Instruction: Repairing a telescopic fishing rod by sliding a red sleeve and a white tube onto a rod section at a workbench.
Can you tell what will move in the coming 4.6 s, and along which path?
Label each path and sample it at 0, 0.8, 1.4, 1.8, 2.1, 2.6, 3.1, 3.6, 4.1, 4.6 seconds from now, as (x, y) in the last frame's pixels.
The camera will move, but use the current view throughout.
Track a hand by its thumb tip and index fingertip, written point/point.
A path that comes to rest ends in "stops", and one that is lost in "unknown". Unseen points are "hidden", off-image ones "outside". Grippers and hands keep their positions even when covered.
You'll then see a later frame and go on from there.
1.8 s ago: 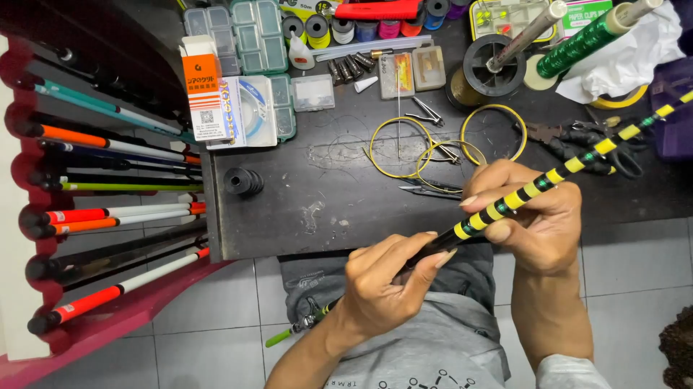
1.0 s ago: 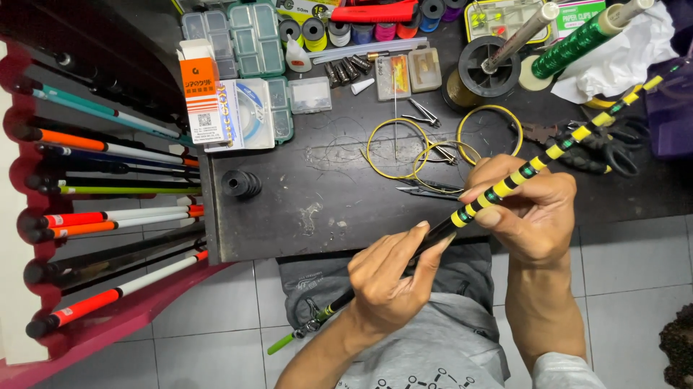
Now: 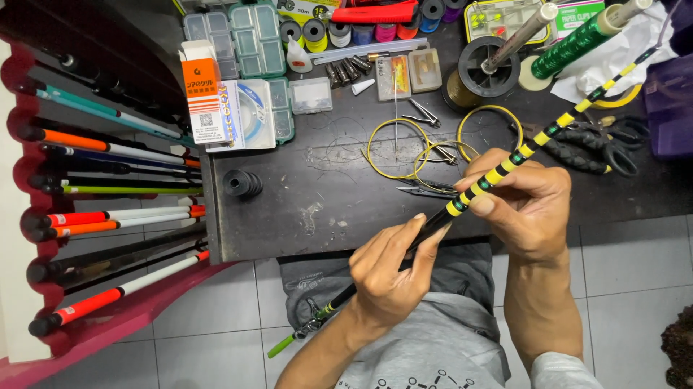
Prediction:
black and green fishing rod with yellow stripes: (415, 244) (431, 172) (457, 185) (477, 175) (477, 172) (434, 180) (425, 196) (402, 223) (395, 233) (390, 241)
left hand: (435, 230)/(421, 220) (453, 159)/(438, 162) (365, 210)/(392, 216) (369, 253)/(410, 244) (373, 246)/(407, 251) (351, 273)/(363, 274) (359, 303)/(343, 310) (334, 307)/(327, 305) (327, 306)/(320, 308) (326, 307)/(319, 310)
right hand: (471, 200)/(463, 182) (389, 255)/(379, 247) (462, 170)/(429, 195) (510, 132)/(466, 164) (500, 145)/(456, 168) (427, 180)/(409, 176) (416, 207)/(400, 195) (438, 192)/(413, 182) (476, 174)/(426, 180) (471, 190)/(420, 190)

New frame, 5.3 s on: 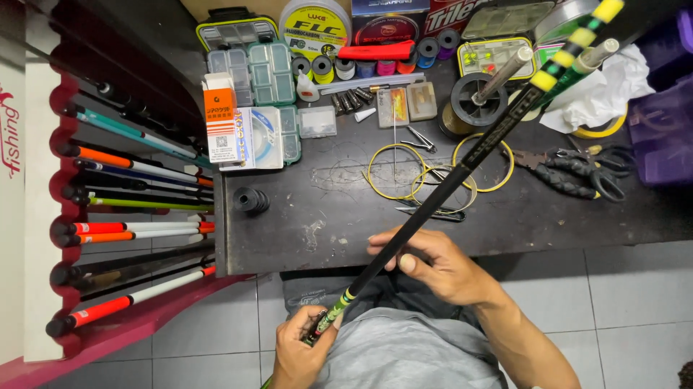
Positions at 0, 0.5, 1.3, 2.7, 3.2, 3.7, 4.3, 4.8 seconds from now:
black and green fishing rod with yellow stripes: (417, 220) (490, 208) (279, 91) (184, 10) (148, 42) (133, 53) (124, 62) (128, 67)
left hand: (339, 322)/(330, 323) (373, 326)/(372, 306) (317, 276)/(298, 243) (217, 232)/(234, 216) (246, 216)/(209, 203) (255, 209)/(225, 195) (257, 211)/(228, 201) (265, 212)/(235, 201)
right hand: (402, 260)/(373, 243) (348, 356)/(348, 336) (334, 312)/(336, 317) (223, 120)/(205, 118) (175, 111)/(170, 114) (156, 111)/(151, 113) (139, 112)/(135, 116) (143, 128)/(148, 117)

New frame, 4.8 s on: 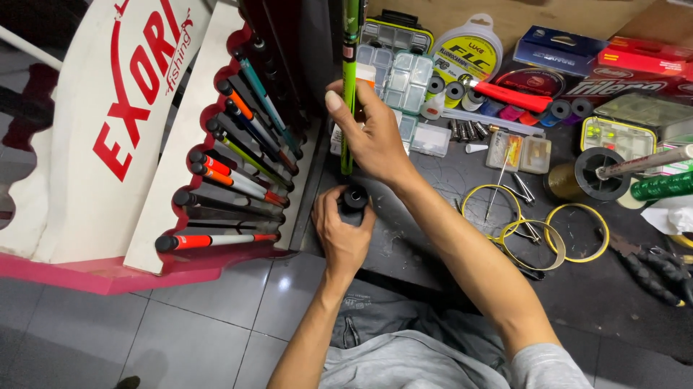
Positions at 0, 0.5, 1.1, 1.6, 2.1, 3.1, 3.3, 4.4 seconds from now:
black thread spool: (352, 203) (351, 203) (352, 202) (352, 201) (355, 200) (494, 231) (563, 234) (665, 226)
left hand: (367, 206)/(347, 187) (368, 209)/(349, 186) (368, 203)/(349, 190) (368, 203)/(348, 191) (370, 204)/(350, 191) (459, 227)/(444, 196) (424, 211)/(419, 200) (417, 210)/(416, 203)
right hand: (330, 98)/(328, 88) (342, 108)/(352, 90) (443, 95)/(432, 73) (490, 20)/(495, 6) unknown

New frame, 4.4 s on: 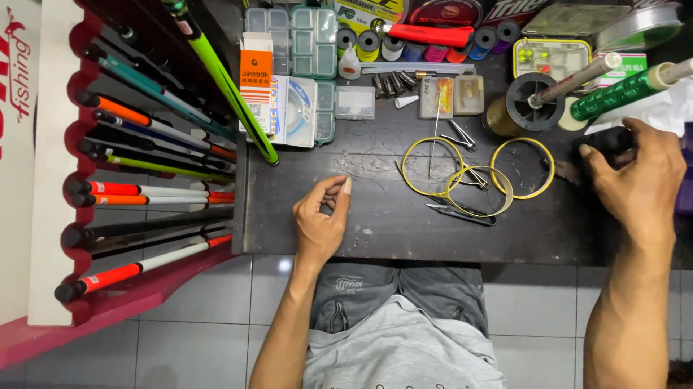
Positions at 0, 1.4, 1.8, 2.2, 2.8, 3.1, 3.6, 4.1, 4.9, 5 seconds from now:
small white conical glue cap: (406, 102) (406, 102) (406, 102) (398, 105) (358, 37) (348, 44) (347, 45) (347, 55) (353, 50) (350, 48)
left hand: (347, 188)/(346, 180) (339, 190)/(337, 207) (338, 186)/(337, 204) (337, 187)/(335, 204) (336, 185)/(329, 208) stops
right hand: (586, 151)/(626, 122) (379, 204)/(378, 202) (397, 115)/(399, 97) (396, 113)/(399, 102) (357, 43)/(351, 32) (348, 47)/(343, 37) (349, 47)/(349, 39) (354, 53)/(356, 52) (355, 53)/(348, 54) (358, 50)/(345, 52)

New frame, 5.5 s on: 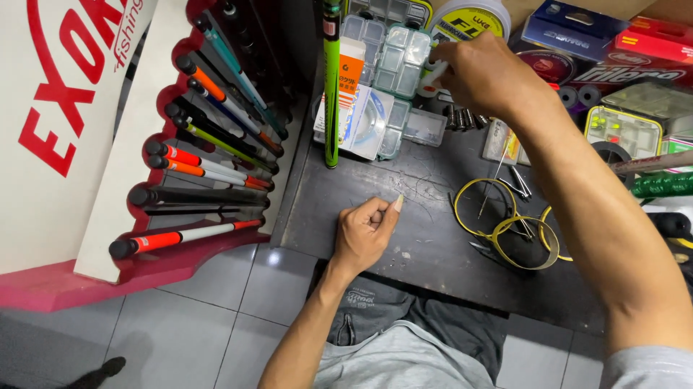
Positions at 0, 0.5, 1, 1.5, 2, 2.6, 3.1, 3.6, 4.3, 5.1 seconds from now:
red and white telescopic rod with black cap: (199, 233) (199, 233) (199, 233) (199, 233) (198, 234) (202, 234) (203, 244) (227, 287) (430, 293) (481, 271)
left hand: (401, 206)/(388, 227) (400, 210)/(389, 228) (374, 230)/(374, 243) (219, 257)/(181, 263) (198, 244)/(171, 246) (191, 241)/(194, 236) (197, 253)/(188, 250) (227, 309)/(202, 297) (460, 306)/(480, 290) (574, 205)/(588, 246)
right hand: (444, 80)/(436, 64) (442, 97)/(457, 67) (437, 254)/(431, 228) (441, 292)/(435, 272) (437, 298)/(433, 280) (429, 298)/(424, 280) (428, 293)/(424, 277) (432, 293)/(427, 280) (473, 297)/(466, 283) (629, 219)/(623, 183)

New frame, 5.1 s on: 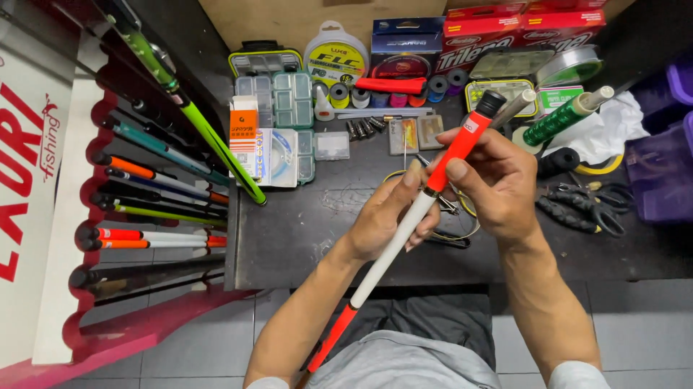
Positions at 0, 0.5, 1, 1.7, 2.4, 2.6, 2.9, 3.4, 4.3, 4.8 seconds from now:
red and white telescopic rod with black cap: (392, 249) (386, 219) (374, 211) (375, 217) stops
left hand: (413, 167)/(444, 196) (422, 130)/(442, 163) (406, 129)/(421, 163) (410, 143)/(424, 170) (414, 144)/(423, 172) (413, 142)/(422, 172) (416, 143)/(420, 175) (414, 138)/(412, 175) stops
right hand: (450, 164)/(444, 138) (471, 117)/(445, 94) (440, 113)/(422, 102) (439, 126)/(421, 114) (443, 130)/(424, 125) stops

